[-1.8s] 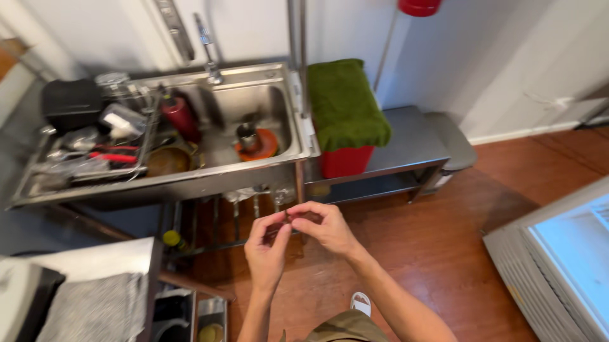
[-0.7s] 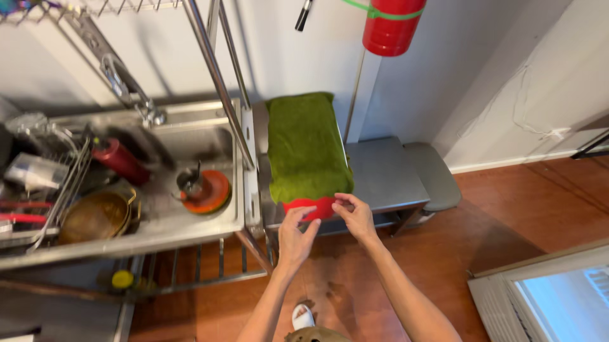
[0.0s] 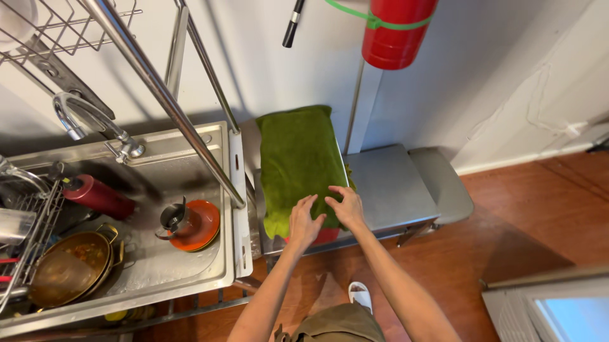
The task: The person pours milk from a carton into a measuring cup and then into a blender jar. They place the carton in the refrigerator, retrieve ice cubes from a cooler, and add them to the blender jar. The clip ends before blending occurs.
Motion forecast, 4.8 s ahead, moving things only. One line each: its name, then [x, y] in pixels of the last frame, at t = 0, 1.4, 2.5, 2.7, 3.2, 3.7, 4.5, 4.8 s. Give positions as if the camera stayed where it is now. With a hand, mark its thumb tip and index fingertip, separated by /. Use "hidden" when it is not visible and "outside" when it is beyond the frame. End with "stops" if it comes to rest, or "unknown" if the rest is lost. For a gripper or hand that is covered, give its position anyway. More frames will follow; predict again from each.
green towel: [301, 166] [306, 162] [290, 137] [282, 124] [255, 126] [250, 120] [246, 140] [246, 141]
white cooler lid: hidden [309, 163] [293, 141] [286, 133] [269, 130] [266, 126] [265, 136] [266, 134]
left hand: [324, 216]/[314, 195] [298, 192]/[267, 186] [315, 174]/[290, 150] [298, 171]/[276, 149] [268, 173]/[261, 153] [262, 166]/[255, 147] stops
right hand: [327, 199]/[332, 188] [324, 164]/[328, 164] [314, 137]/[310, 139] [317, 150]/[310, 147] [313, 177]/[305, 176] [301, 195]/[295, 197] [295, 173]/[293, 157] [315, 169]/[290, 152]

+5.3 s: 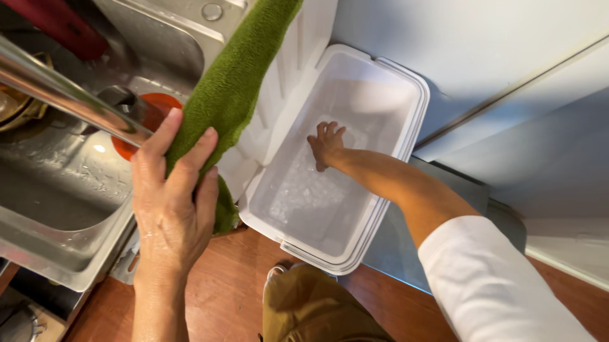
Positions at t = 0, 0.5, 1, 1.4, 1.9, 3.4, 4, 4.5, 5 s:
green towel: [228, 90] [231, 92] [222, 82] [215, 115] stops
translucent plastic measuring cup: [335, 138] [341, 134] [336, 135] [338, 138] [298, 186] [307, 178] [314, 181] [320, 228] outside
ice cubes: hidden hidden hidden hidden hidden [309, 184] [311, 183] [318, 229] outside
left hand: [213, 170]/[214, 136] [214, 177]/[215, 143] [213, 171]/[201, 141] [307, 231]/[290, 188] [318, 260]/[275, 220] [315, 267]/[270, 228] [305, 274]/[255, 224] [320, 326]/[236, 247] outside
right hand: [322, 170]/[315, 135] [335, 152]/[331, 134] [322, 147]/[309, 129] [331, 159]/[323, 127] [305, 206]/[287, 178] [328, 172]/[302, 155] [339, 164]/[316, 146] [352, 202]/[320, 177] [259, 333]/[231, 289]

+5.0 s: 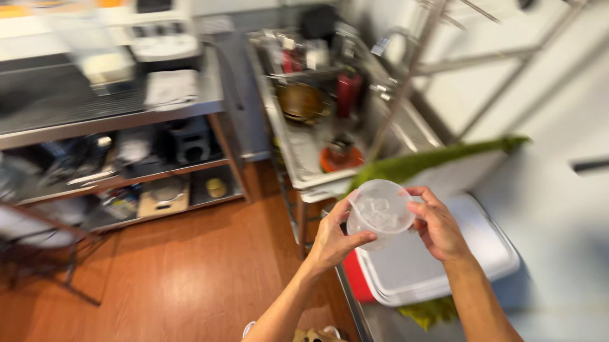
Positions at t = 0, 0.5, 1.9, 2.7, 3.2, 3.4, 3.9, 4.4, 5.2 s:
translucent plastic measuring cup: [381, 213] [218, 180] [55, 34] outside outside outside outside outside outside
ice cubes: [380, 214] [216, 179] [52, 29] outside outside outside outside outside outside
left hand: [375, 237]/[360, 192] [206, 198]/[188, 156] [46, 41]/[23, 13] outside outside outside outside outside outside
right hand: [413, 205]/[405, 195] [254, 157]/[248, 149] [74, 8]/[71, 7] outside outside outside outside outside outside

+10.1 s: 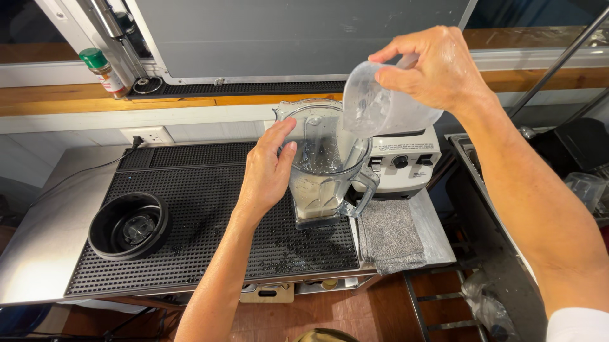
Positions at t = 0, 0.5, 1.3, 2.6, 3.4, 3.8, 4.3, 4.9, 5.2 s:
translucent plastic measuring cup: [386, 99] [386, 104] [384, 98] [384, 104] [385, 101] [388, 96] [381, 110] stops
right hand: [379, 74]/[375, 57] [381, 82]/[376, 66] [378, 74]/[375, 57] [377, 83]/[372, 65] [379, 80]/[374, 65] [380, 70]/[377, 53] [373, 91]/[367, 75] [377, 84]/[371, 70] [373, 85]/[366, 69]

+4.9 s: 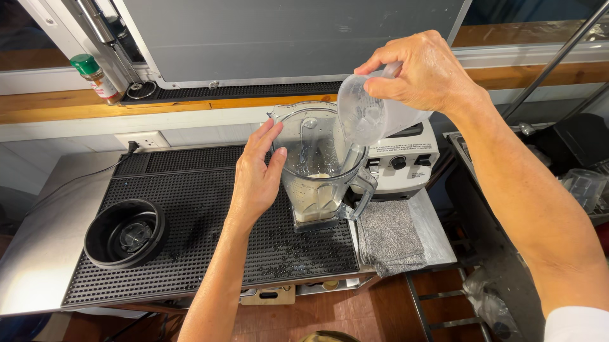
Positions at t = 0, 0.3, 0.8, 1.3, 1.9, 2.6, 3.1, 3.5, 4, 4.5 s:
translucent plastic measuring cup: [379, 108] [376, 109] [376, 105] [376, 107] [372, 111] [369, 105] [365, 104] [359, 108] [357, 110] [363, 108]
ice cubes: [367, 114] [365, 114] [366, 112] [364, 112] [359, 121] [366, 111] [361, 113] [358, 117] [342, 138] [312, 193]
right hand: [372, 87]/[366, 73] [367, 88]/[361, 72] [366, 85]/[361, 68] [369, 86]/[364, 69] [361, 92]/[354, 77] [368, 84]/[358, 71] [364, 84]/[355, 69] [361, 93]/[350, 79] [354, 91]/[345, 77] [359, 88]/[350, 73]

